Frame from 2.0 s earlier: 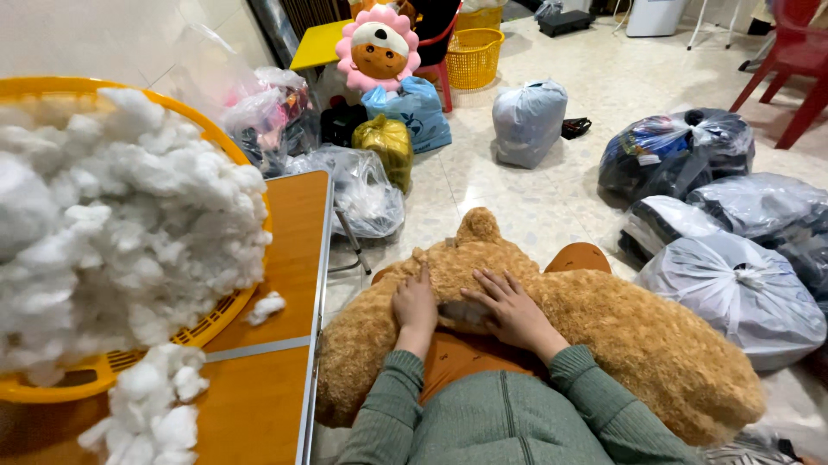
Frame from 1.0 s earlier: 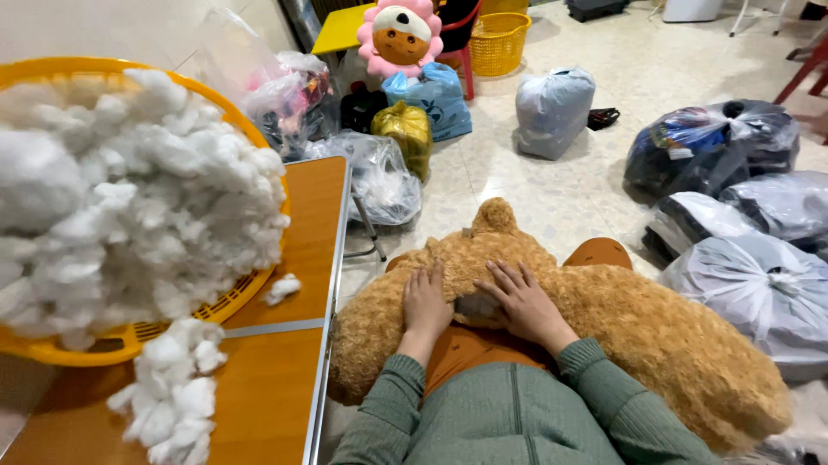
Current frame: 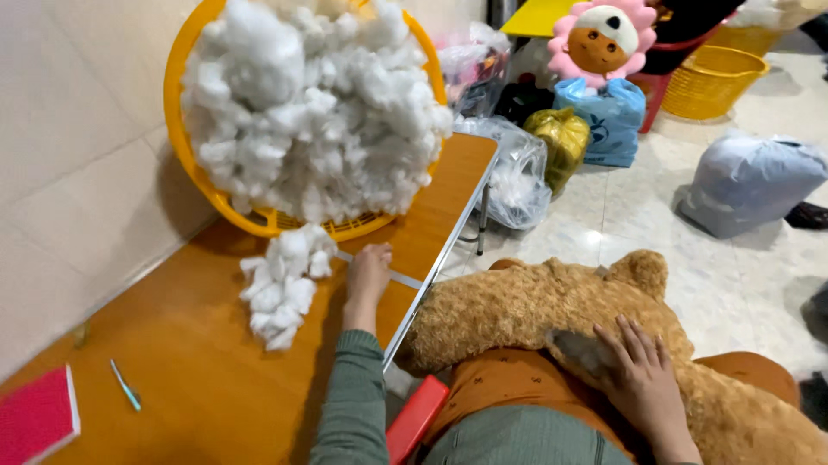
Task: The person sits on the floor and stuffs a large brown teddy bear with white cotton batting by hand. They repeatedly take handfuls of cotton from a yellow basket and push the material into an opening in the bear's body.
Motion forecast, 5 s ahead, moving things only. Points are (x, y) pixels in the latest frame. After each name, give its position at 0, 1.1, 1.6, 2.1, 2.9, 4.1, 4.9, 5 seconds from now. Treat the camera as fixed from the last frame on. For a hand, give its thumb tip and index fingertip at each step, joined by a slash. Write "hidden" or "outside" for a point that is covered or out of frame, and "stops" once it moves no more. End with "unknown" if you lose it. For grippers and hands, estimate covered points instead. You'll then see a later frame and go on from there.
small white cotton tuft: hidden (352, 246) (595, 360) (583, 358) hidden hidden hidden hidden
large brown teddy bear: (660, 355) (666, 376) (692, 405) (695, 409) (691, 407) stops
left hand: (386, 254)/(389, 244) (352, 241)/(348, 232) (591, 365)/(602, 355) (577, 364)/(586, 350) (562, 326)/(584, 289) (559, 341)/(587, 292) (560, 318)/(575, 294) (558, 317)/(574, 294)
right hand: (599, 367)/(597, 318) (601, 375)/(600, 332) (613, 383)/(611, 341) stops

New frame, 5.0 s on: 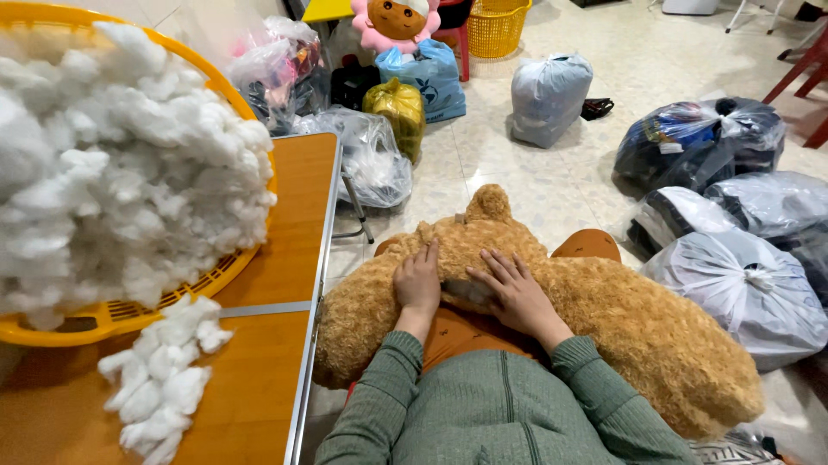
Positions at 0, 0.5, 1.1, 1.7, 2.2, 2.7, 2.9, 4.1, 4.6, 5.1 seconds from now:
large clump of white cotton: (162, 376) (162, 376) (162, 376) (162, 376) (162, 376) (162, 376) (162, 376) (450, 282) (460, 308) (451, 318)
left hand: (428, 266)/(433, 240) (439, 287)/(431, 240) (449, 292)/(435, 248) (456, 283)/(435, 245) (406, 281)/(383, 258) (353, 269)/(327, 252) (226, 284)/(156, 296) (451, 295)/(436, 273) (475, 341)/(469, 313) (293, 297)/(289, 292)
right hand: (488, 302)/(468, 268) (486, 302)/(469, 267) (491, 300)/(469, 269) (490, 299)/(469, 265) (487, 302)/(470, 268) (488, 299)/(471, 265) (486, 299)/(470, 266) (482, 309)/(479, 264) (483, 316)/(468, 293) (489, 315)/(474, 292)

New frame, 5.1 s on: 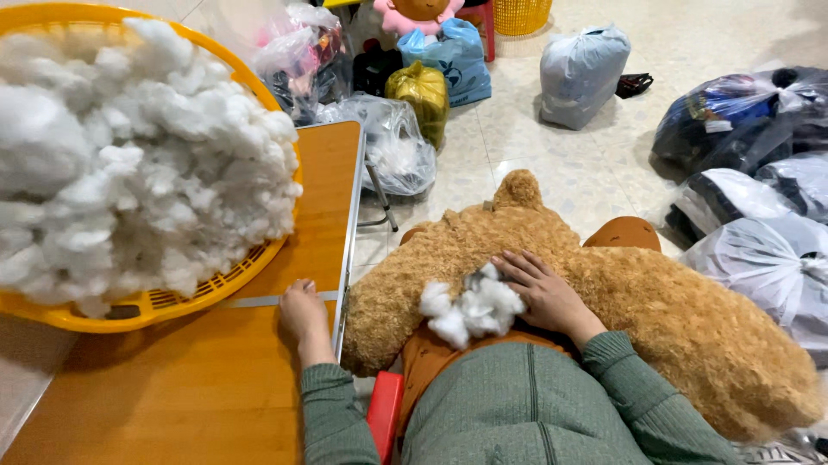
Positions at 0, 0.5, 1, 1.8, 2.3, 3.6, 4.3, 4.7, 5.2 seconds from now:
large clump of white cotton: (472, 307) (484, 304) (492, 302) (478, 309) stops
left hand: (316, 283)/(311, 278) (451, 321)/(454, 305) (479, 276)/(480, 273) (476, 289)/(472, 240) (457, 271)/(454, 231) (449, 273)/(455, 237) (467, 279)/(454, 240) (468, 279)/(453, 237) (480, 271)/(457, 236)
right hand: (512, 306)/(496, 281) (512, 299)/(501, 264) (515, 301)/(508, 284) (495, 276)/(483, 238) (502, 250)/(484, 225) (502, 264)/(490, 237) (499, 272)/(497, 239) (487, 299)/(487, 241) (502, 276)/(493, 239)

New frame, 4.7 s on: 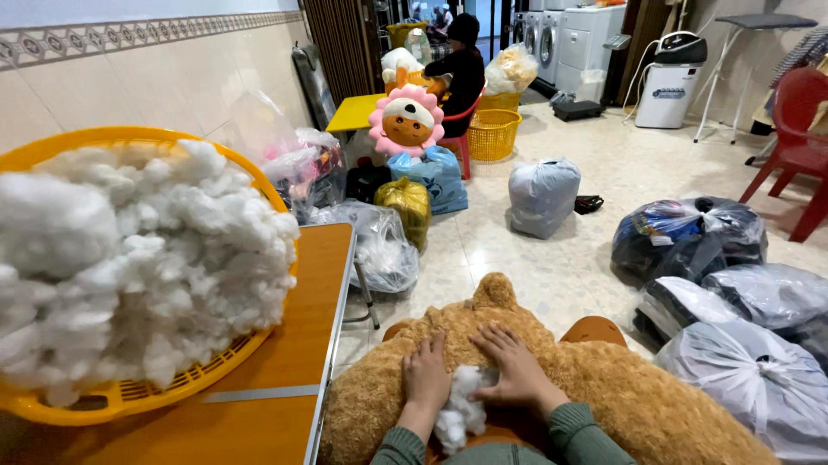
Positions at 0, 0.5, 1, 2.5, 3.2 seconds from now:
left hand: (454, 372)/(439, 330) (465, 364)/(443, 328) (470, 384)/(444, 322) (442, 369)/(444, 322) (444, 370)/(443, 327)
right hand: (474, 393)/(471, 333) (487, 369)/(477, 332) (486, 366)/(479, 329) (481, 381)/(476, 334) (488, 383)/(475, 332)

